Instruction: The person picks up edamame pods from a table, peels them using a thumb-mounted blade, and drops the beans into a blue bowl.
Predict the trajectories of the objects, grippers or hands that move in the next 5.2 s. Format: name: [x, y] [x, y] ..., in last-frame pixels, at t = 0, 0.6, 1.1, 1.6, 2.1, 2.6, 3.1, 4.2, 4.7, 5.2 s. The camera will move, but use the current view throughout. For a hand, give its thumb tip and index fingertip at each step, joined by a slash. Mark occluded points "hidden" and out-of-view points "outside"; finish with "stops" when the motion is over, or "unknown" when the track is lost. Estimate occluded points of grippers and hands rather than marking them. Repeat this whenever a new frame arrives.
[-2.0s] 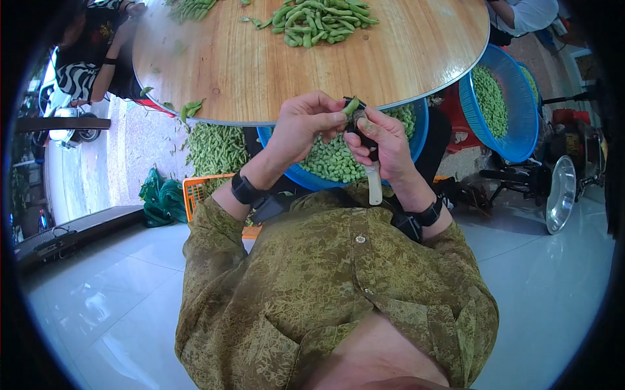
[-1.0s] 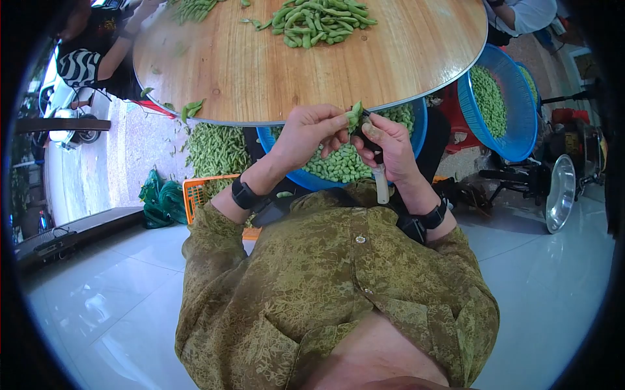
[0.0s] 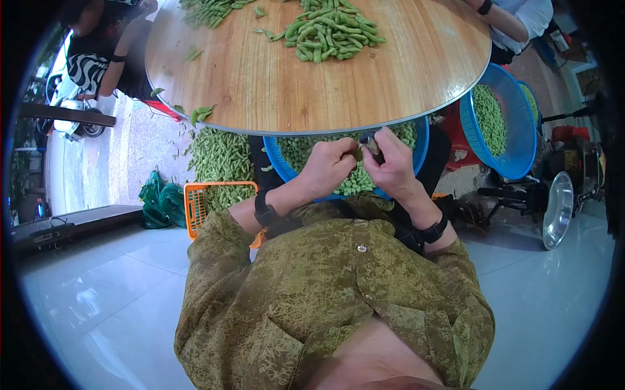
small knife with black and pale ends: [378, 156] [374, 152] [379, 155] [382, 162] [378, 174] [379, 177] [379, 179] [371, 157] [373, 156] [361, 144]
green edamame pod: hidden hidden hidden [361, 100] [359, 117] [361, 120] [362, 120] [354, 152] [314, 147] [335, 144]
left hand: [351, 154]/[354, 157] [319, 158]/[320, 151] [311, 43]/[311, 39] [348, 104]/[354, 100] [349, 126]/[353, 129] [348, 125]/[352, 130] [356, 130]/[356, 120] [347, 161]/[344, 167] [303, 157]/[303, 165] [325, 156]/[331, 149]
right hand: [366, 149]/[371, 144] [360, 150]/[363, 145] [362, 157]/[371, 156] [384, 117]/[365, 101] [377, 129]/[351, 117] [374, 129]/[357, 128] [376, 129]/[360, 123] [361, 154]/[363, 143] [358, 154]/[362, 143] [345, 139]/[349, 135]

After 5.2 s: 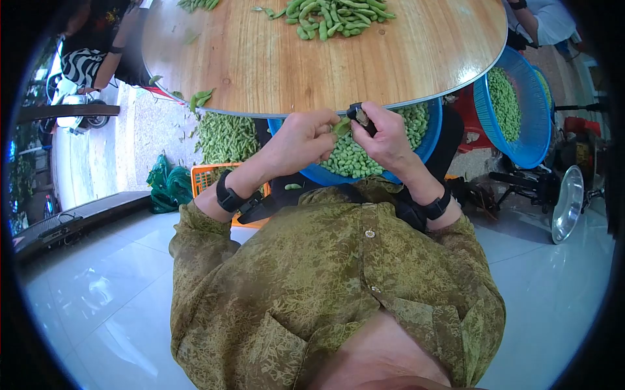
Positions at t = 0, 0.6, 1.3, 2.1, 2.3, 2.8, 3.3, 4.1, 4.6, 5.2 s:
small knife with black and pale ends: [370, 128] [389, 135] [384, 149] [388, 159] [396, 165] [393, 165] [399, 136] [381, 148] [389, 144] [388, 140]
green edamame pod: hidden hidden [366, 88] [373, 99] [374, 109] [375, 108] [376, 119] [364, 143] [327, 142] hidden
left hand: [331, 140]/[337, 132] [329, 38]/[316, 35] [350, 90]/[356, 93] [354, 97]/[360, 98] [355, 105]/[366, 108] [367, 120]/[362, 113] [370, 131]/[369, 131] [358, 145]/[365, 143] [326, 148]/[325, 140] [340, 45]/[335, 38]
right hand: [353, 122]/[357, 118] [372, 133]/[375, 131] [383, 98]/[361, 82] [386, 109]/[364, 100] [393, 117]/[370, 107] [390, 114]/[369, 103] [382, 123]/[388, 108] [371, 144]/[380, 140] [372, 141]/[385, 140] [372, 141]/[379, 138]

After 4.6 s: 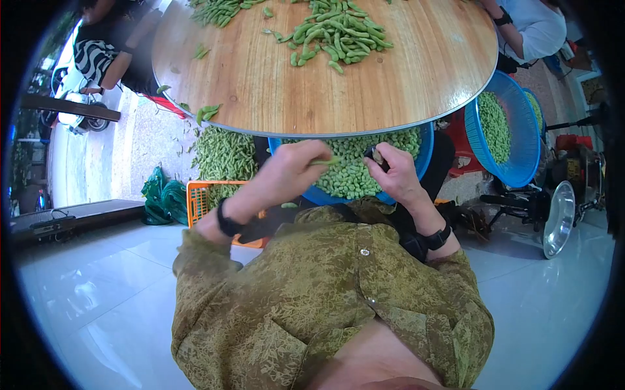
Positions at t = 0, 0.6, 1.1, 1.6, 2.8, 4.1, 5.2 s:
small knife with black and pale ends: [383, 165] [383, 161] [381, 174] [378, 183] [393, 166] [374, 174] [389, 154]
green edamame pod: [336, 66] [338, 66] [363, 121] [362, 134] hidden hidden hidden
green edamame pod: hidden hidden [312, 55] [312, 55] [303, 60] [361, 125] [366, 145]
left hand: [325, 166]/[324, 159] [342, 71]/[337, 64] [354, 126]/[353, 120] [355, 139]/[358, 137] [296, 68]/[297, 63] [353, 128]/[354, 126] [361, 145]/[360, 148]
right hand: [368, 162]/[379, 161] [368, 162]/[374, 159] [379, 136]/[367, 117] [371, 146]/[357, 129] [385, 134]/[376, 120] [371, 138]/[358, 118] [369, 151]/[377, 146]

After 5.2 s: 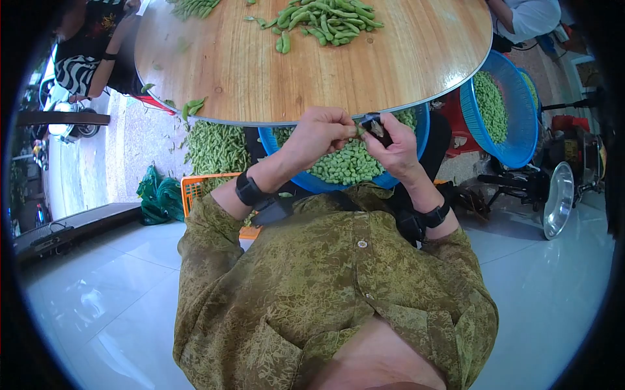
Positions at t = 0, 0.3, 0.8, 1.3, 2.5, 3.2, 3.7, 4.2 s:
small knife with black and pale ends: [384, 137] [373, 143] [375, 146] [382, 147] [377, 163] [380, 164] [378, 135] [382, 146]
green edamame pod: [286, 42] [286, 42] [286, 42] [292, 32] [359, 107] [363, 111] [358, 127] [360, 142]
left hand: [354, 130]/[353, 132] [352, 139]/[352, 142] [265, 58]/[275, 47] [284, 38]/[284, 30] [345, 113]/[337, 102] [348, 114]/[350, 115] [351, 135]/[351, 129] [350, 142]/[357, 127]
right hand: [363, 135]/[371, 130] [364, 137]/[370, 130] [358, 143]/[364, 136] [367, 132]/[361, 122] [376, 117]/[353, 108] [375, 119]/[358, 110] [367, 128]/[372, 118] [373, 141]/[380, 133]

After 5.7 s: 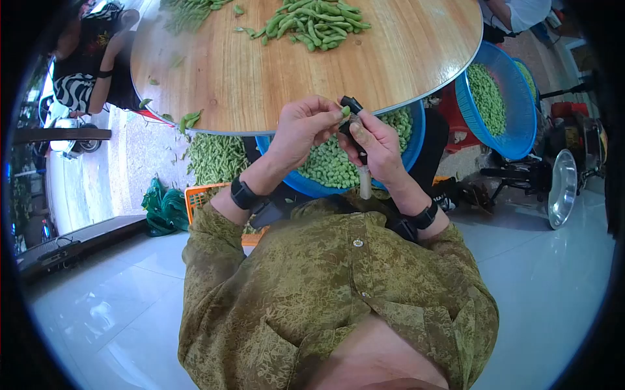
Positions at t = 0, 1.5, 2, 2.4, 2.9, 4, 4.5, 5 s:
small knife with black and pale ends: [363, 164] [377, 149] [371, 144] [384, 123] [382, 123] [370, 144] [362, 159] [368, 157]
green edamame pod: hidden hidden hidden hidden hidden [319, 63] [342, 102] [346, 102]
left hand: [338, 111]/[338, 111] [305, 149]/[301, 149] [260, 62]/[268, 53] [268, 71]/[295, 56] [264, 76]/[289, 58] [308, 71]/[315, 78] [331, 110]/[335, 114] [330, 107]/[336, 110]
right hand: [355, 125]/[342, 102] [359, 145]/[360, 143] [355, 140]/[357, 132] [369, 108]/[362, 93] [367, 106]/[361, 93] [364, 101]/[348, 87] [355, 113]/[332, 101] [362, 111]/[344, 98]

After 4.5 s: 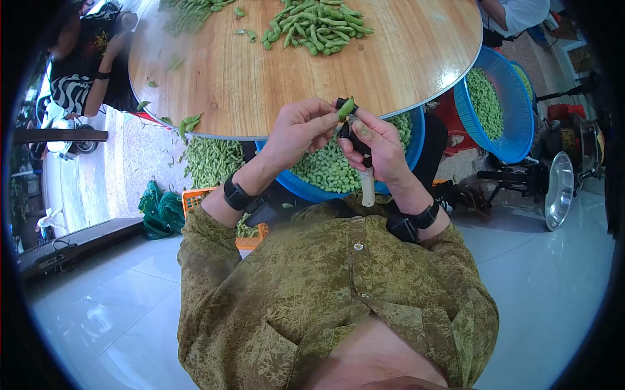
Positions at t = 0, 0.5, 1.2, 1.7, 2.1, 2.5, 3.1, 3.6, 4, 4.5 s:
small knife with black and pale ends: [366, 166] [371, 164] [374, 171] [375, 174] [377, 172] [377, 142] [375, 149] [377, 178] [391, 181] [374, 185]
green edamame pod: [346, 108] [350, 108] [355, 115] [356, 119] [357, 123] [357, 134] [361, 141] [350, 134] stops
left hand: [335, 116]/[338, 120] [334, 113]/[339, 116] [335, 115]/[344, 117] [347, 132]/[347, 115] [346, 133]/[349, 134] [353, 146]/[352, 136] [355, 157]/[355, 148] [351, 148]/[355, 137] [344, 147]/[350, 141] [343, 142]/[344, 142]
right hand: [360, 120]/[336, 107] [366, 117]/[348, 104] [370, 122]/[347, 110] [369, 122]/[347, 114] [364, 130]/[359, 121] [359, 140]/[362, 121] [361, 145]/[368, 138] [361, 142]/[361, 144] [371, 144]/[368, 143] [363, 148]/[342, 132]

